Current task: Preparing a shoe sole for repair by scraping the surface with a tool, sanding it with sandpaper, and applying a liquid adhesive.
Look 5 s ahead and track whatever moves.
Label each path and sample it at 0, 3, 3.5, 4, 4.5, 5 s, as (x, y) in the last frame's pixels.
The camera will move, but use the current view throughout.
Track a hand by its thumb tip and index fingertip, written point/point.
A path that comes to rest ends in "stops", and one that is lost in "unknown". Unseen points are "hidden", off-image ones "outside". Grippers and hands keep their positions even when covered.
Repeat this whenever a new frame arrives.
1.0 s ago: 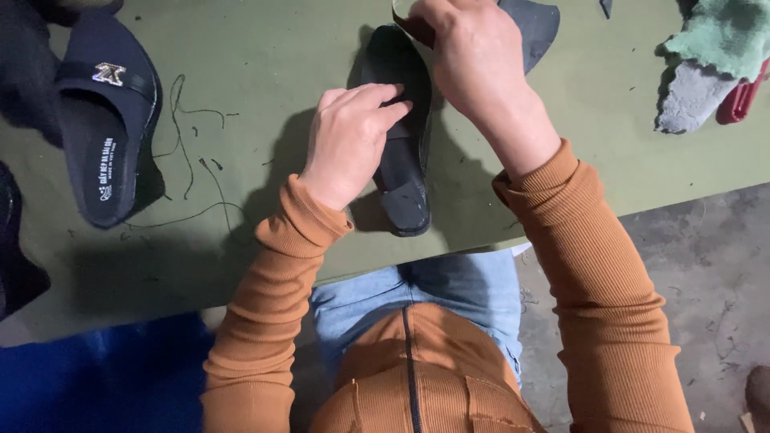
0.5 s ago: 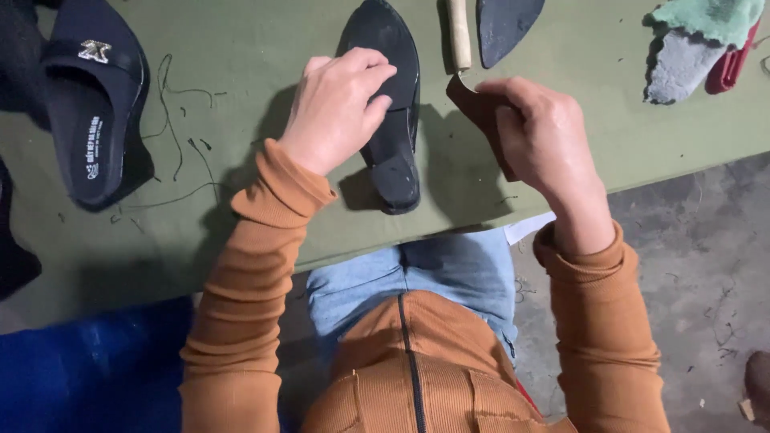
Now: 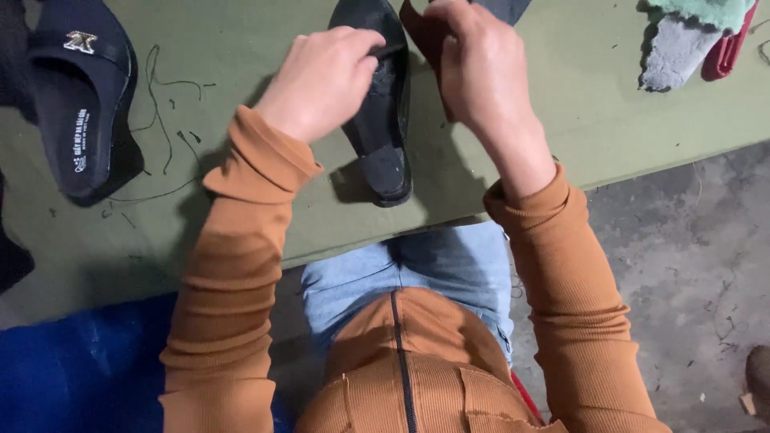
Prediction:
reddish-brown sandpaper: (431, 46) (408, 24) (432, 104) (420, 146) (411, 41) (350, 109)
left hand: (369, 58)/(380, 43) (360, 86)/(376, 78) (356, 90)/(378, 72) (359, 93)/(380, 72) (316, 88)/(318, 54) (265, 128)/(254, 99)
right hand: (460, 49)/(433, 18) (436, 21)/(432, 29) (449, 99)/(432, 87) (427, 144)/(415, 131) (436, 28)/(385, 39) (347, 73)/(315, 100)

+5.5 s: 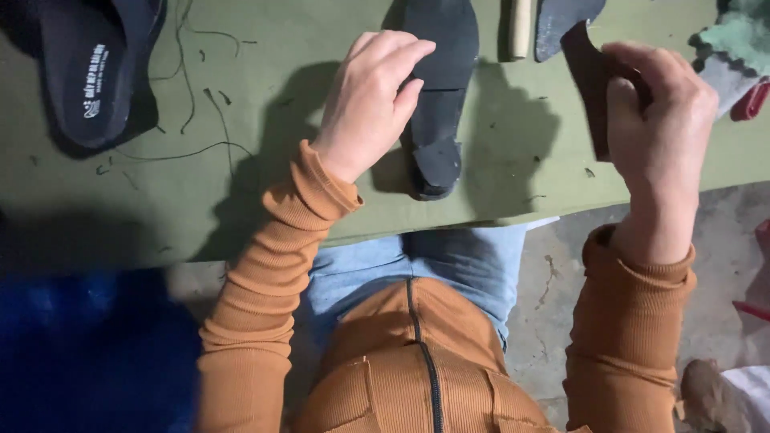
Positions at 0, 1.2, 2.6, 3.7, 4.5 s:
reddish-brown sandpaper: (592, 84) (633, 68) (633, 68) (633, 68) (643, 37)
wooden-handled awl: (521, 26) outside outside (561, 12) (527, 29)
left hand: (412, 78)/(430, 45) (404, 94)/(420, 60) (420, 91)/(438, 55) (481, 87)/(502, 57) (435, 104)/(453, 76)
right hand: (628, 83)/(607, 47) outside outside (541, 65)/(559, 2) (625, 74)/(656, 30)

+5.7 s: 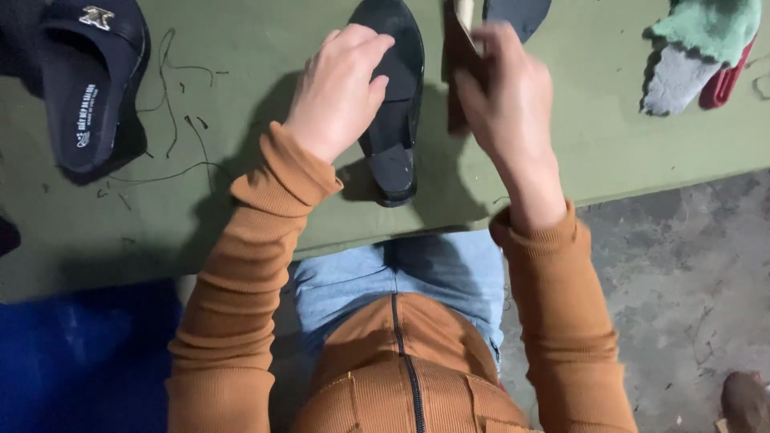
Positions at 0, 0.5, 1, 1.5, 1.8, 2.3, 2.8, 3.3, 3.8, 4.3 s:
reddish-brown sandpaper: (460, 72) (446, 128) (594, 67) (588, 54) (598, 41) stops
wooden-handled awl: (464, 14) (464, 14) (464, 14) (464, 14) (455, 11) (548, 19) (564, 27) (580, 61) (597, 76) (615, 73)
left hand: (376, 78)/(386, 46) (368, 81)/(384, 46) (364, 81)/(384, 56) (363, 81)/(379, 64) (366, 85)/(380, 62) (368, 89)/(383, 55) (424, 24)/(438, 36) outside outside outside
right hand: (470, 76)/(473, 44) (467, 139)/(415, 113) (604, 79)/(602, 29) (591, 42)/outside (454, 20)/outside (549, 15)/outside (561, 40)/(581, 24) (572, 73)/(591, 59) (588, 88)/(607, 67) (609, 88)/(630, 65)

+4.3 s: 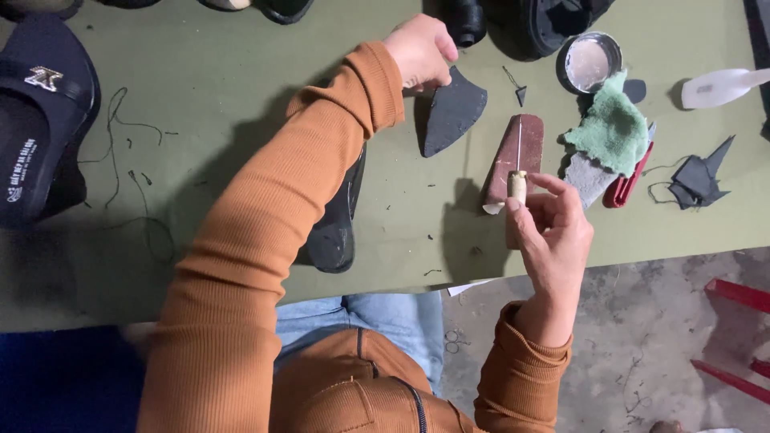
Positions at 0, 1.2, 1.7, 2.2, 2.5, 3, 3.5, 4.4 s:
wooden-handled awl: (516, 188) (459, 145) (459, 152) (459, 159) (464, 136) (466, 149) (466, 149) (445, 141)
dark pointed rubber sole piece: (452, 111) (325, 101) (352, 134) (425, 87) stops
left hand: (443, 81)/(455, 62) (273, 95)/(280, 94) (285, 178)/(289, 181) (265, 164)/(262, 143) (272, 171)/(274, 150) (269, 184)/(278, 186) (233, 195)/(230, 214) (241, 202)/(243, 207)
right hand: (511, 199)/(530, 181) (439, 152)/(456, 139) (355, 147)/(368, 110) (476, 132)/(494, 103) (462, 140)/(476, 119) (481, 118)/(500, 108) (531, 78)/(531, 87) (442, 157)/(460, 120)

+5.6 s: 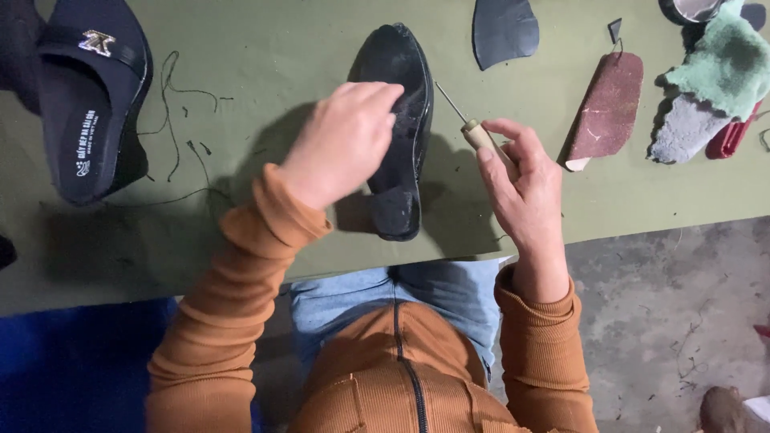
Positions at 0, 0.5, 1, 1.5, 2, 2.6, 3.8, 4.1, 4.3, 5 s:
wooden-handled awl: (481, 142) (469, 123) (474, 196) (567, 148) (585, 52) (562, 38) (568, 52) stops
dark pointed rubber sole piece: (503, 31) (503, 31) (503, 31) (503, 31) (503, 31) (503, 31) (490, 33) (489, 43) (498, 62) (546, 110)
left hand: (391, 115)/(402, 90) (370, 94)/(393, 75) (372, 104)/(394, 89) (394, 137)/(395, 122) (395, 122)/(403, 112) (397, 124)/(411, 107) (377, 126)/(394, 131) (383, 128)/(405, 111) (385, 134)/(406, 116) (382, 141)/(404, 117)
right hand: (482, 148)/(486, 126) (471, 130)/(474, 118) (480, 210)/(474, 190) (565, 148)/(568, 140) (571, 108)/(592, 45) (534, 60)/(560, 40) (501, 37)/(523, 13) (496, 39)/(513, 36) (530, 57)/(537, 45) (532, 116)/(526, 148)

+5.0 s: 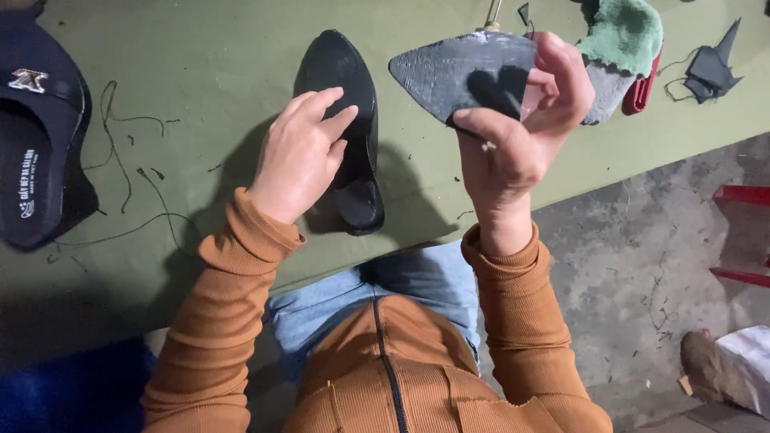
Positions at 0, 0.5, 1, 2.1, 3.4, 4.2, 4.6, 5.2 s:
dark pointed rubber sole piece: (467, 77) (487, 56) (410, 14) (405, 23) stops
green and grey cloth rags: (621, 51) (621, 51) (621, 51) (651, 51) hidden (359, 146) (453, 111) (459, 202)
left hand: (334, 138)/(350, 112) (331, 137)/(350, 113) (339, 140)/(353, 109) (315, 120)/(327, 101) (305, 52)/(320, 64) (293, 79)/(323, 59) (293, 80)/(328, 56) (330, 114)/(342, 81)
right hand: (456, 84)/(454, 111) (502, 72)/(478, 104) (428, 28)/outside (696, 32)/(689, 33) (334, 89)/(320, 98) (383, 141)/(358, 156) (466, 100)/(460, 85) (480, 181)/(457, 172)

